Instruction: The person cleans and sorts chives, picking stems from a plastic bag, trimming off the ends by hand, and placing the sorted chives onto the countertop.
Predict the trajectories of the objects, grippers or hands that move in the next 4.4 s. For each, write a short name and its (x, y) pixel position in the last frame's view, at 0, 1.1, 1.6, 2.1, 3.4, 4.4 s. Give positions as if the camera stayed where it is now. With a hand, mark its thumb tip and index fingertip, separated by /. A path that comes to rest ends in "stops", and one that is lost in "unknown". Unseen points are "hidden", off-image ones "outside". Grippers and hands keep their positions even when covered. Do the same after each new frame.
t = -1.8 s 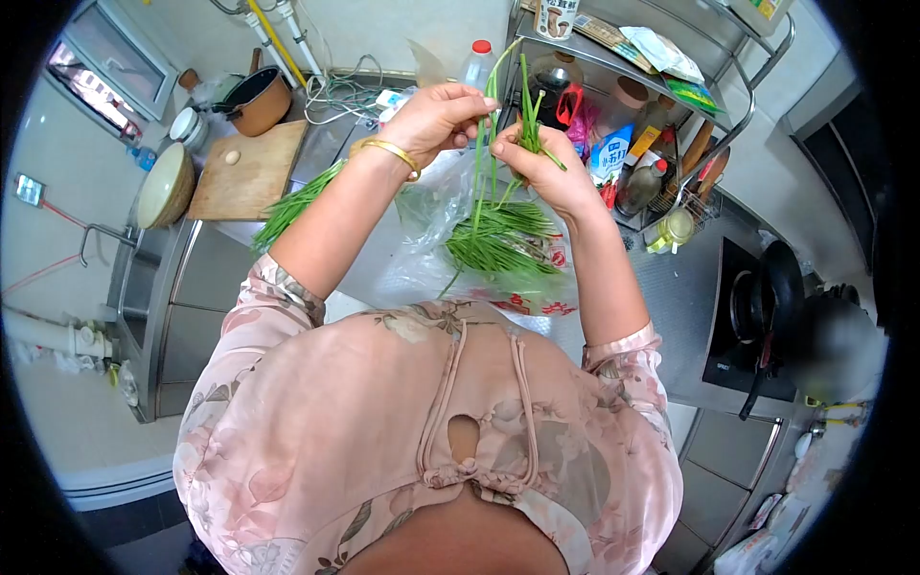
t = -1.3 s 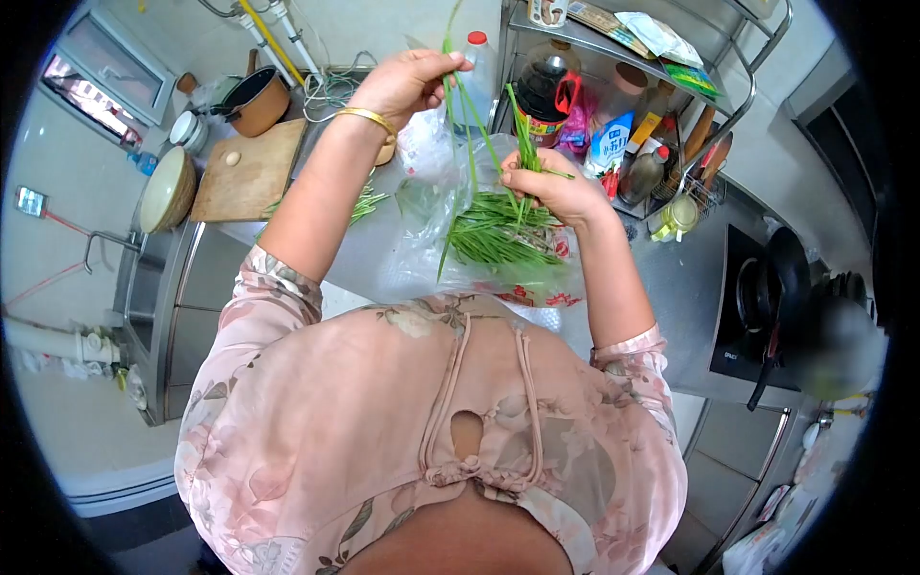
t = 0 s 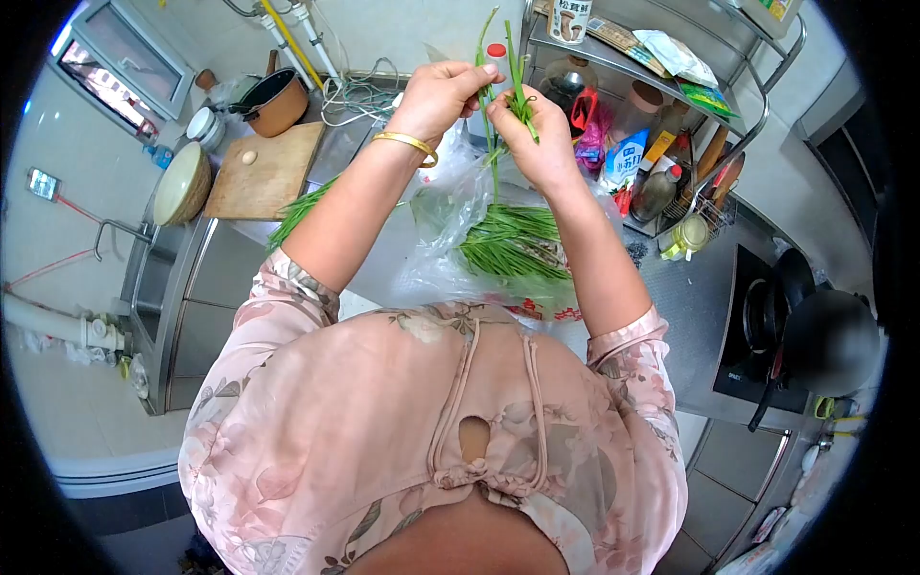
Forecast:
bunch of chive trimmings: (522, 106) (572, 227) (563, 226) (554, 225) (586, 137) (660, 159)
green chive stem: (484, 95) (339, 101) (323, 189) hidden hidden hidden
green chive stem: hidden hidden hidden (520, 241) (526, 177) (492, 147)
left hand: (493, 69)/(497, 84) (334, 80)/(343, 85) (334, 178)/(335, 170) (400, 146)/(404, 137) (544, 156)/(542, 161) (516, 127)/(513, 134)
right hand: (492, 108)/(496, 111) (559, 242)/(558, 242) (556, 241)/(561, 233) (539, 241)/(542, 244) (563, 149)/(556, 150) (652, 152)/(642, 151)

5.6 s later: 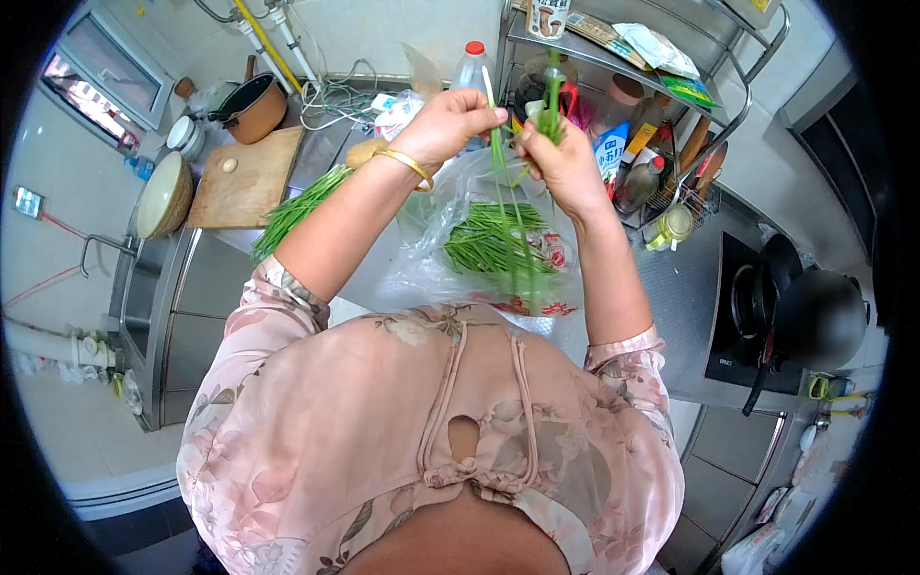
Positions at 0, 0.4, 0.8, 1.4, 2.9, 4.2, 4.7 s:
bunch of chive trimmings: (549, 122) (625, 149) (553, 201) (505, 198) hidden (619, 172) (564, 154)
green chive stem: (499, 155) (460, 125) (445, 131) (437, 131) hidden hidden hidden
green chive stem: hidden hidden hidden hidden hidden (472, 145) (463, 125)
left hand: (504, 113)/(492, 123) (435, 68)/(431, 80) (403, 66)/(403, 76) (386, 71)/(385, 82) (413, 165)/(415, 153) (476, 106)/(482, 114) (451, 86)/(460, 90)
right hand: (525, 130)/(526, 134) (602, 149)/(597, 150) (534, 217)/(528, 210) (485, 216)/(487, 216) (555, 269)/(557, 262) (598, 180)/(597, 188) (537, 169)/(539, 168)

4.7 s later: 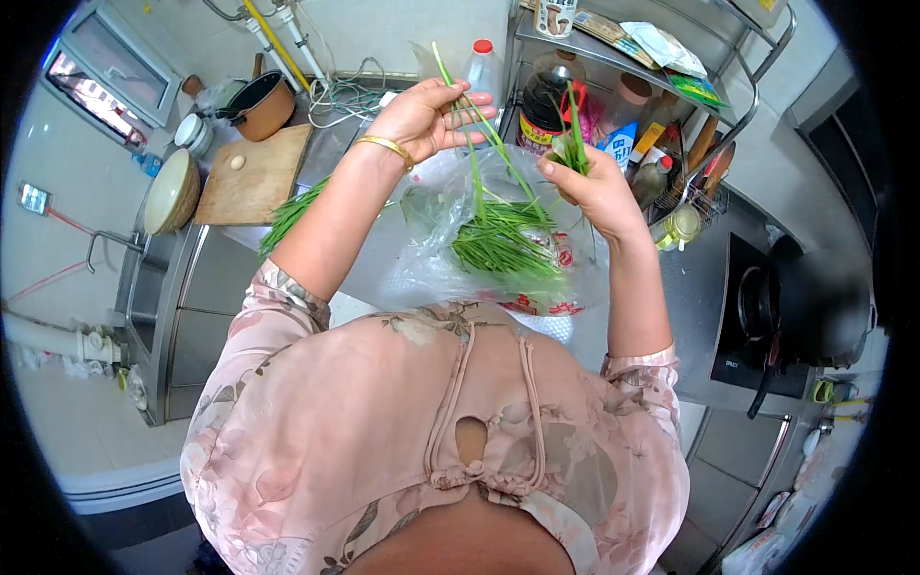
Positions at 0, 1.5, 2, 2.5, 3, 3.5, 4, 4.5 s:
bunch of chive trimmings: (572, 151) (500, 137) (537, 243) (553, 236) (576, 225) (623, 189) (577, 131) (589, 123)
green chive stem: (471, 122) (456, 110) (298, 138) (309, 198) hidden hidden hidden hidden
small bunch of chive stems: hidden hidden hidden hidden (530, 244) (532, 189) (517, 159) (516, 155)
left hand: (459, 83)/(468, 87) (449, 89)/(454, 91) (313, 131)/(312, 125) (318, 187)/(318, 174) (484, 221)/(499, 195) (543, 194)/(542, 192) (532, 155)/(532, 150) (520, 133)/(525, 141)
right hand: (545, 166)/(548, 166) (484, 145)/(491, 140) (536, 250)/(539, 239) (544, 227)/(549, 216) (557, 238)/(557, 245) (619, 166)/(602, 185) (545, 137)/(546, 132) (559, 124)/(559, 127)

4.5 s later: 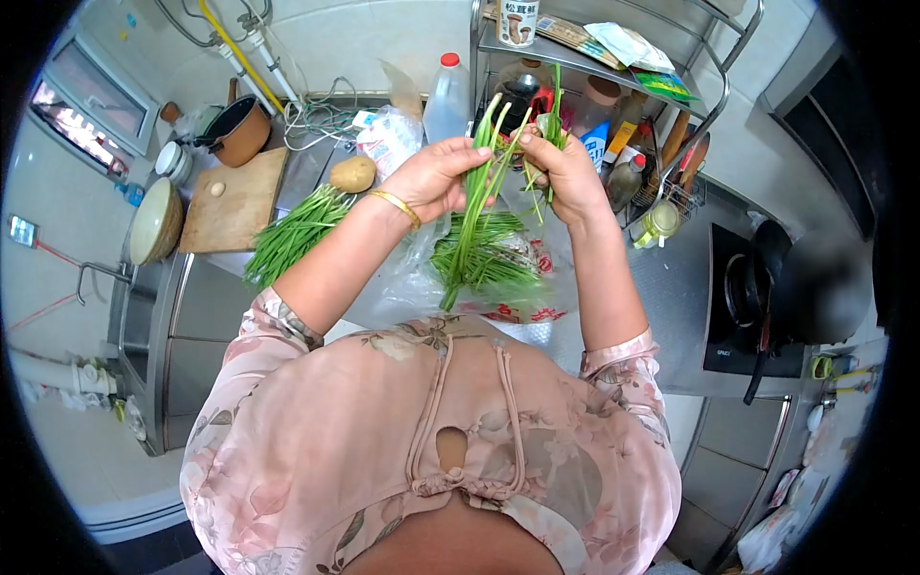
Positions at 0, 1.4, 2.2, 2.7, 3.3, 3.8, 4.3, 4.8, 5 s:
bunch of chive trimmings: (552, 132) (526, 131) (539, 111) (610, 113) (504, 111) (529, 103) (531, 131) (458, 157) (475, 144)
small bunch of chive stems: (482, 170) (448, 156) (459, 183) (453, 180) (458, 172) (429, 177) (430, 155) (428, 132) (431, 133)
left hand: (484, 148)/(489, 156) (455, 114)/(459, 118) (484, 157)/(483, 164) (483, 152)/(483, 162) (475, 134)/(489, 131) (472, 142)/(485, 138) (420, 84)/(435, 86) (411, 82)/(422, 83) (415, 82)/(424, 84)
right hand: (521, 136)/(522, 138) (487, 142)/(494, 138) (521, 116)/(518, 117) (582, 106)/(581, 106) (475, 123)/(476, 126) (509, 111)/(514, 120) (497, 149)/(503, 131) (451, 170)/(469, 160) (460, 157)/(461, 156)

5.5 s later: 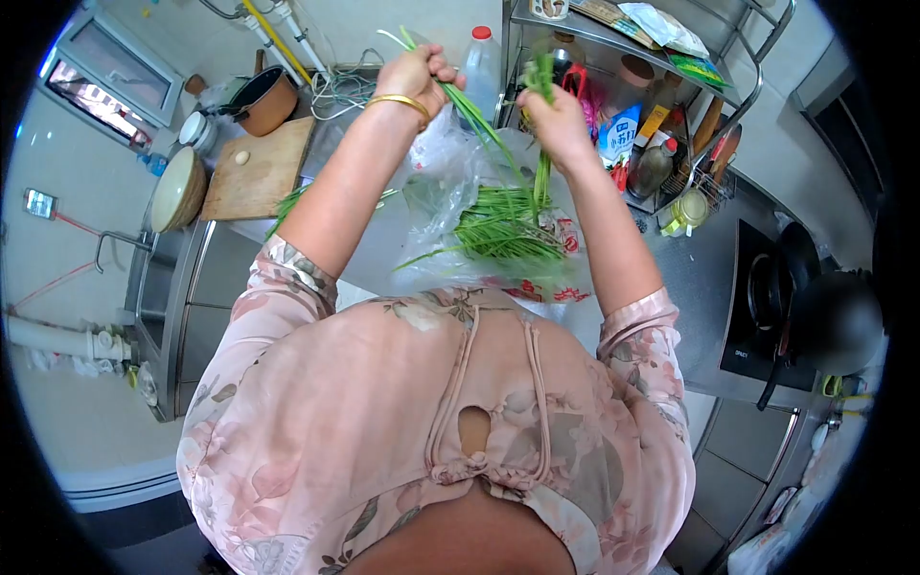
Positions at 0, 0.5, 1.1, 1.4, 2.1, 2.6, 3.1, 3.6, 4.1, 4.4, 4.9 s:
bunch of chive trimmings: (540, 81) (518, 111) (539, 97) (536, 140) (547, 126) (519, 160) (568, 157) (522, 229) (552, 205) (566, 167) (580, 120)
small bunch of chive stems: (464, 105) (453, 104) (440, 98) (436, 97) (431, 90) (396, 76) (326, 110) (322, 181) hidden hidden hidden
green chive stem: hidden hidden hidden hidden hidden hidden hidden hidden hidden (498, 195) (502, 161)
left hand: (433, 47)/(440, 50) (408, 40)/(414, 44) (385, 46)/(392, 47) (366, 43)/(370, 41) (358, 40)/(360, 39) (324, 43)/(324, 45) (301, 69)/(309, 71) (338, 166)/(345, 155) (396, 134)/(399, 130) (509, 194)/(508, 176) (519, 142)/(523, 152)
right hand: (524, 95)/(519, 96) (490, 129)/(496, 121) (511, 104)/(510, 107) (521, 152)/(517, 156) (528, 131)/(525, 135) (496, 172)/(493, 178) (549, 169)/(546, 174) (522, 241)/(522, 228) (537, 222)/(541, 218) (543, 183)/(547, 186) (546, 128)/(540, 120)

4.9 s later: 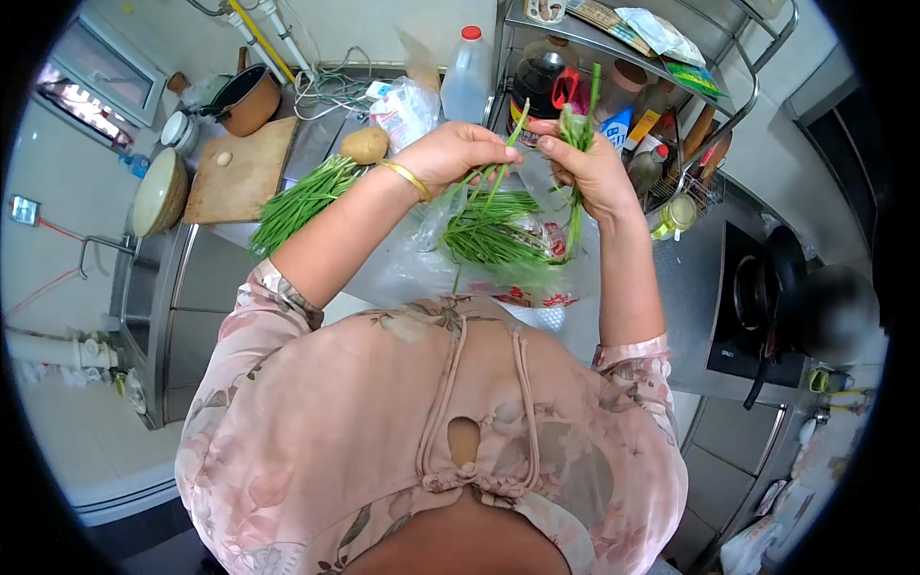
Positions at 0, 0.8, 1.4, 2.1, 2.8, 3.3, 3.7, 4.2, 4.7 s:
bunch of chive trimmings: (578, 132) (553, 115) (535, 123) (536, 122) (573, 111) (614, 110) (536, 128) (531, 119) (488, 130)
green chive stem: (496, 172) (500, 149) (499, 148) (483, 146) (473, 146) (458, 111) (450, 111) (440, 98) (433, 94)
left hand: (514, 154)/(517, 163) (506, 119)/(499, 129) (501, 108)/(498, 116) (497, 120)/(484, 122) (495, 145)/(479, 144) (445, 68)/(459, 76) (437, 62)/(451, 71) (412, 51)/(426, 61) (401, 53)/(415, 61)
right hand: (542, 140)/(535, 130) (517, 129)/(522, 131) (510, 137)/(512, 137) (510, 133)/(510, 135) (566, 91)/(561, 93) (595, 101)/(588, 106) (504, 144)/(505, 142) (501, 130)/(504, 127) (471, 155)/(484, 143)

